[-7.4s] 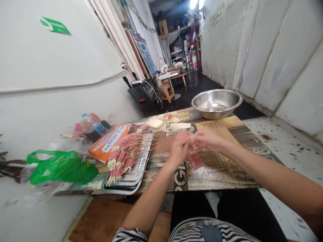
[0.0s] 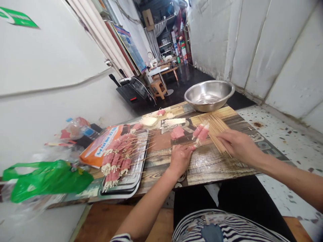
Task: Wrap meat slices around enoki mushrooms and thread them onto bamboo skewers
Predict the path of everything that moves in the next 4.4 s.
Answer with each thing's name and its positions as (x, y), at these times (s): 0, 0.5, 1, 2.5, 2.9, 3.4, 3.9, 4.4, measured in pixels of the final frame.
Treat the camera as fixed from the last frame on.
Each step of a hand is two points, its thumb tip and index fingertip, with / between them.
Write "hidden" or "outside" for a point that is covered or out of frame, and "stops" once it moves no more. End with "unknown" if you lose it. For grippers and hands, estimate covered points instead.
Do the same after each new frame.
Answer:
enoki meat roll: (203, 134) (207, 160) (207, 160) (198, 153) (197, 150) stops
enoki meat roll: (198, 131) (202, 157) (201, 156) (194, 150) (193, 148) stops
bamboo skewer: (215, 136) (217, 164) (216, 163) (206, 157) (218, 161) stops
bamboo skewer: hidden hidden hidden hidden hidden hidden (231, 133) (219, 163)
left hand: (193, 150)/(194, 150) (193, 150)/(196, 149) (193, 149)/(196, 149) (199, 152)/(194, 155) (195, 150)/(194, 151) (196, 150)/(192, 142) (196, 151)/(193, 143) (197, 152)/(195, 144)
right hand: (218, 143)/(216, 145) (223, 168)/(222, 174) (223, 166)/(221, 173) (211, 160)/(209, 163) (228, 134)/(232, 137) (236, 131)/(238, 133) (234, 130)/(234, 134) (243, 182)/(230, 174)

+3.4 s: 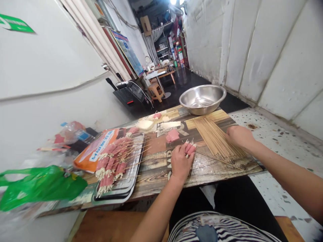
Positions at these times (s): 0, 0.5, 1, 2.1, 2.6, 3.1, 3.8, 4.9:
bamboo skewer: hidden (224, 135) (213, 165) (212, 169) (212, 170) (211, 170) (208, 169) (203, 165)
right hand: (229, 133)/(231, 135) (227, 132)/(227, 136) (235, 183)/(222, 175) (235, 184)/(221, 179) (236, 186)/(223, 182) (235, 185)/(222, 183) (225, 179)/(217, 184) (220, 172)/(211, 174)

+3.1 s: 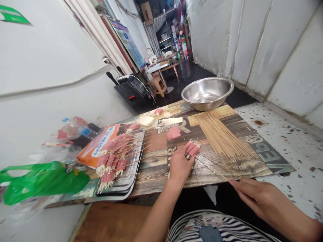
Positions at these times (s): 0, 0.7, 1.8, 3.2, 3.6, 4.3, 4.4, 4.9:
enoki meat roll: (195, 151) (195, 151) (195, 150) (176, 126) hidden hidden hidden hidden
enoki meat roll: (191, 148) (191, 148) (191, 148) (172, 124) hidden hidden hidden hidden
pink meat slice: (189, 145) (188, 146) (189, 146) (168, 125) hidden hidden hidden hidden
bamboo skewer: (216, 163) (215, 162) (209, 158) (188, 130) hidden hidden hidden hidden
bamboo skewer: (214, 170) (210, 169) (205, 163) (188, 132) hidden hidden hidden hidden
left hand: (192, 155)/(192, 145) (192, 155)/(191, 144) (192, 155)/(192, 147) (184, 160)/(185, 154) (184, 166)/(186, 159) (180, 170)/(182, 163) (178, 170)/(181, 163) (177, 169)/(179, 163)
right hand: (240, 187)/(225, 184) (229, 181)/(220, 185) (224, 171)/(214, 174) (188, 130)/(197, 134) unknown

